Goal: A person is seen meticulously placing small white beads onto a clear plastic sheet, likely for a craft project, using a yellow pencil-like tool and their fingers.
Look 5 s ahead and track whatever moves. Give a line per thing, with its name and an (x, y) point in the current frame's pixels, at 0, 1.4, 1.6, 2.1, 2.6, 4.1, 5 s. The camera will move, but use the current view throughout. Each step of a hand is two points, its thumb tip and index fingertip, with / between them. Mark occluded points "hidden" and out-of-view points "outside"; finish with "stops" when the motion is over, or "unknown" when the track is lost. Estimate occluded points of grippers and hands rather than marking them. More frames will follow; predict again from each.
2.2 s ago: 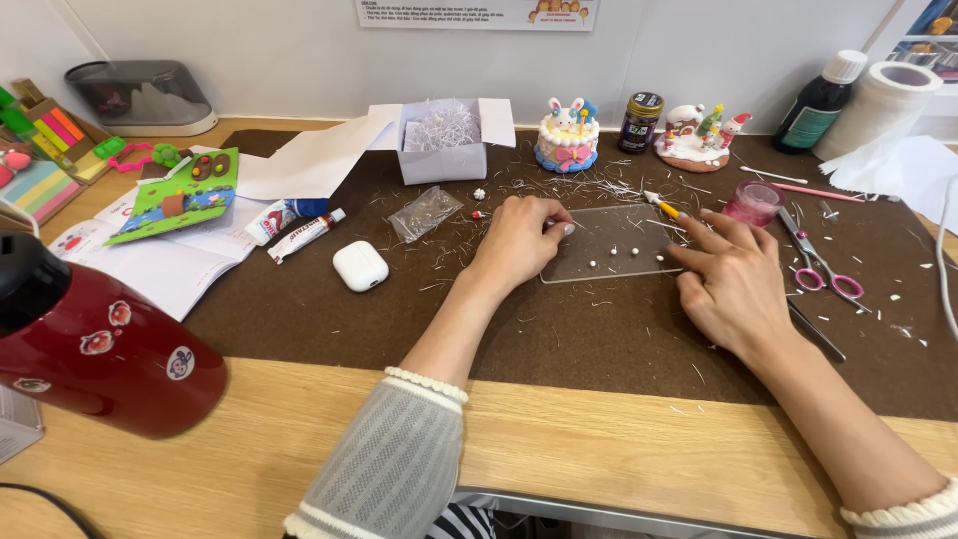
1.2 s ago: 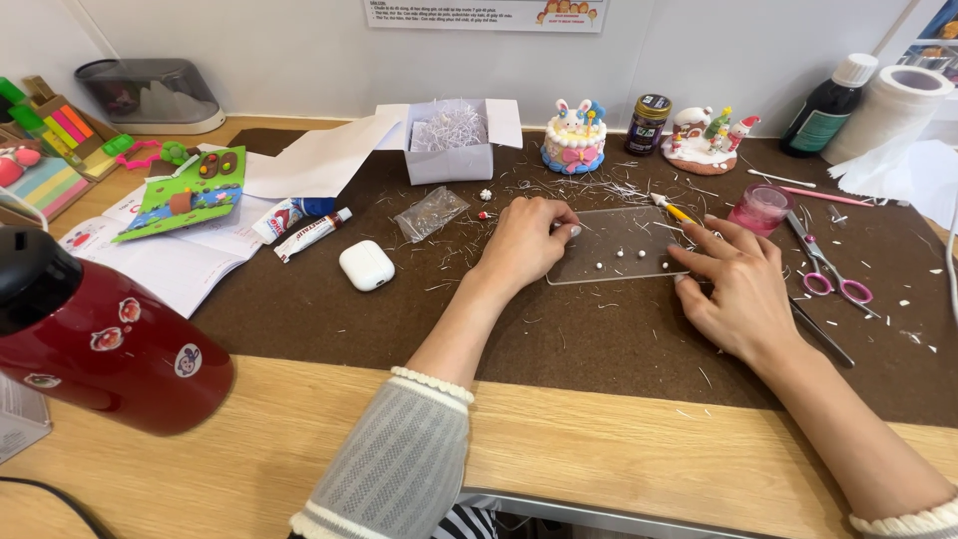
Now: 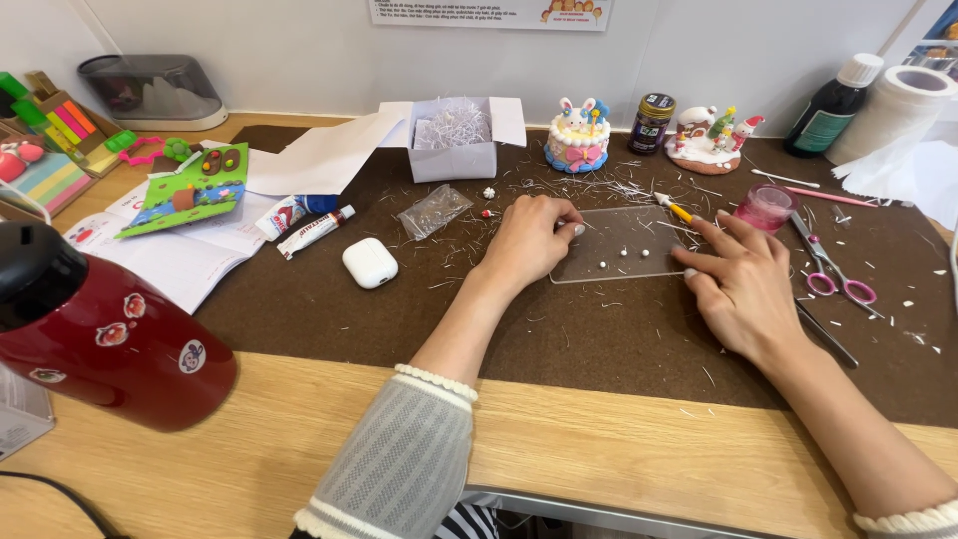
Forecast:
small white clay bead: hidden (666, 256) (666, 264) (660, 269) (660, 230) (663, 194) (662, 199)
left hand: (578, 227)/(579, 227) (578, 225)/(580, 227) (577, 226)/(579, 226) (577, 226)/(579, 225) (610, 207)/(610, 213) (608, 186)/(623, 202) (609, 187)/(619, 198)
right hand: (695, 274)/(669, 254) (693, 276)/(665, 255) (696, 275)/(663, 261) (663, 274)/(663, 266) (660, 232)/(666, 232) (668, 200)/(664, 185) (666, 207)/(660, 198)

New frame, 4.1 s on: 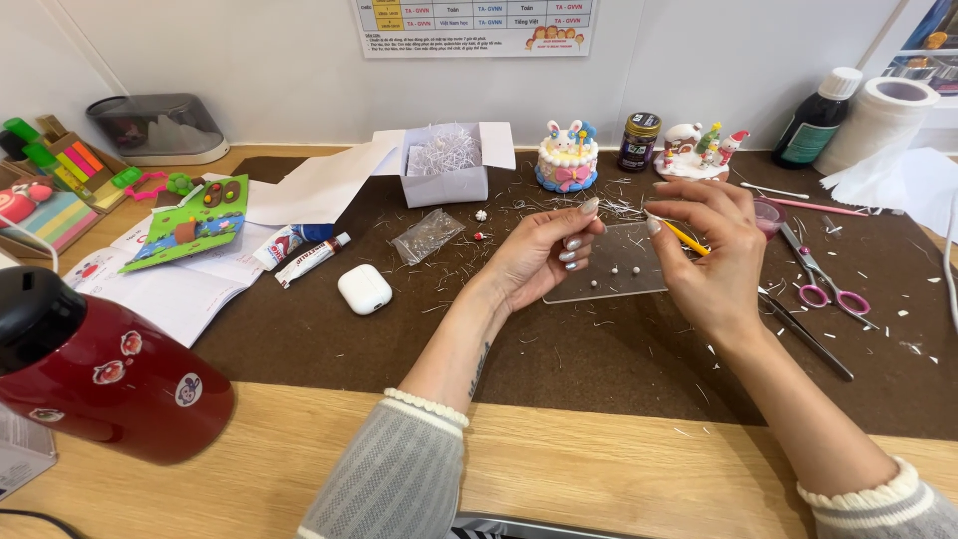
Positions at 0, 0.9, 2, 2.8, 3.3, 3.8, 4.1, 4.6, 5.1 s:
small white clay bead: (636, 269) (636, 269) (636, 271) (656, 237) (634, 246) (630, 253) (631, 256) (633, 262) hidden
left hand: (594, 208)/(609, 223) (594, 210)/(606, 219) (574, 265)/(583, 259) (564, 236)/(569, 234) (566, 236)/(571, 235) stops
right hand: (653, 220)/(648, 206) (653, 227)/(645, 219) (652, 274)/(643, 261) (658, 241)/(651, 251) (640, 248)/(632, 241) (634, 256)/(641, 250) (642, 254)/(631, 245) (647, 260)/(627, 243) (619, 275)/(613, 269)

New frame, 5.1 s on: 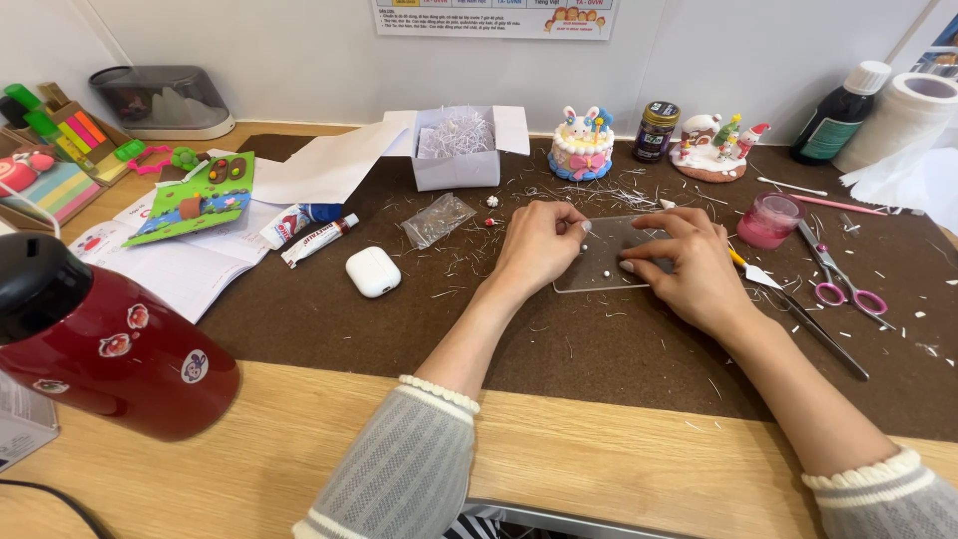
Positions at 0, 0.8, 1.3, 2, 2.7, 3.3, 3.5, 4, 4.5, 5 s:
small white clay bead: (624, 262) (627, 251) (626, 251) (626, 248) (628, 258) (632, 243) (627, 248) (627, 244) (631, 256) (631, 246)
right hand: (631, 266)/(625, 260) (628, 252)/(634, 252) (629, 255)/(632, 252) (623, 249)/(633, 257) (630, 262)/(636, 255) (631, 243)/(633, 257) (627, 251)/(633, 257) (628, 248)/(635, 259) (634, 262)/(638, 255) (635, 251)/(632, 249)

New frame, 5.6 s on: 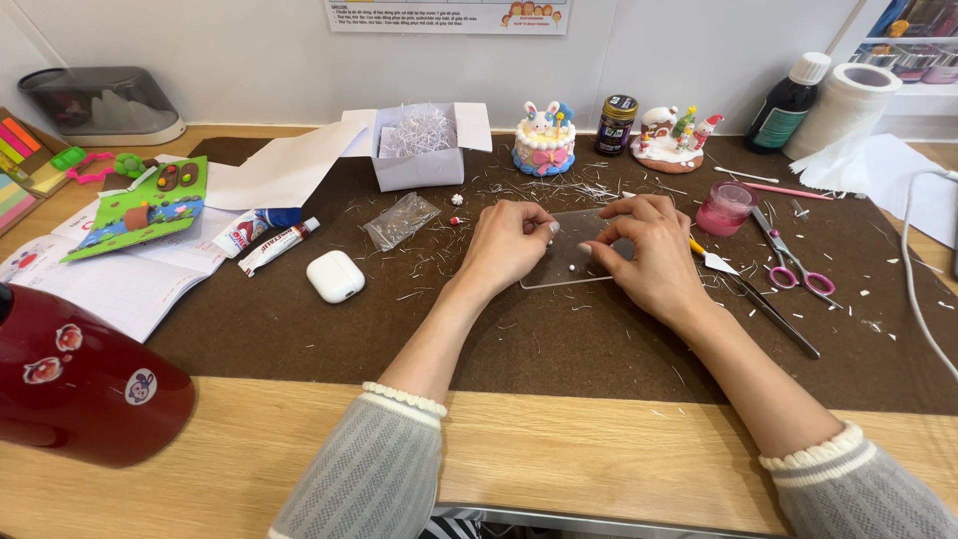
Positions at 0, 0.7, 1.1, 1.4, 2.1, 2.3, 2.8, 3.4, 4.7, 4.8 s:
left hand: (552, 230)/(558, 229) (552, 229)/(557, 230) (551, 230)/(557, 231) (552, 230)/(557, 231) (551, 230)/(558, 232) (550, 230)/(557, 231) (549, 228)/(556, 229) (550, 229)/(557, 228) (593, 214)/(592, 234) (594, 215)/(592, 239)
right hand: (588, 248)/(598, 251) (594, 239)/(595, 244) (586, 250)/(595, 254) (586, 254)/(595, 252) (593, 252)/(586, 246) (616, 240)/(602, 228) (587, 289)/(567, 274) (579, 279)/(568, 253) (591, 241)/(588, 225) (594, 238)/(590, 231)

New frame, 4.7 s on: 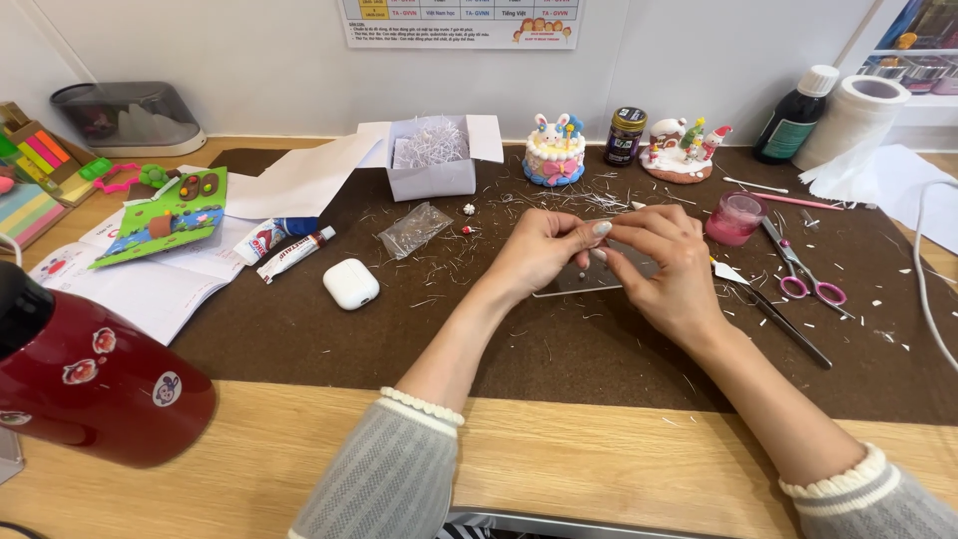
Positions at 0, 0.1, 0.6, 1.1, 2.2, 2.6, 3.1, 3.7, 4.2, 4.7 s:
left hand: (605, 224)/(604, 244) (606, 226)/(603, 249) (599, 220)/(600, 242) (605, 218)/(608, 246) (612, 240)/(615, 221) (607, 235)/(610, 225) (610, 234)/(613, 228) stops
right hand: (602, 251)/(600, 236) (606, 248)/(602, 241) (615, 246)/(603, 233) (606, 245)/(603, 233) (614, 239)/(614, 235) (612, 239)/(614, 238) (629, 232)/(628, 236) (626, 244)/(622, 194) (613, 243)/(613, 230) (614, 243)/(614, 235)

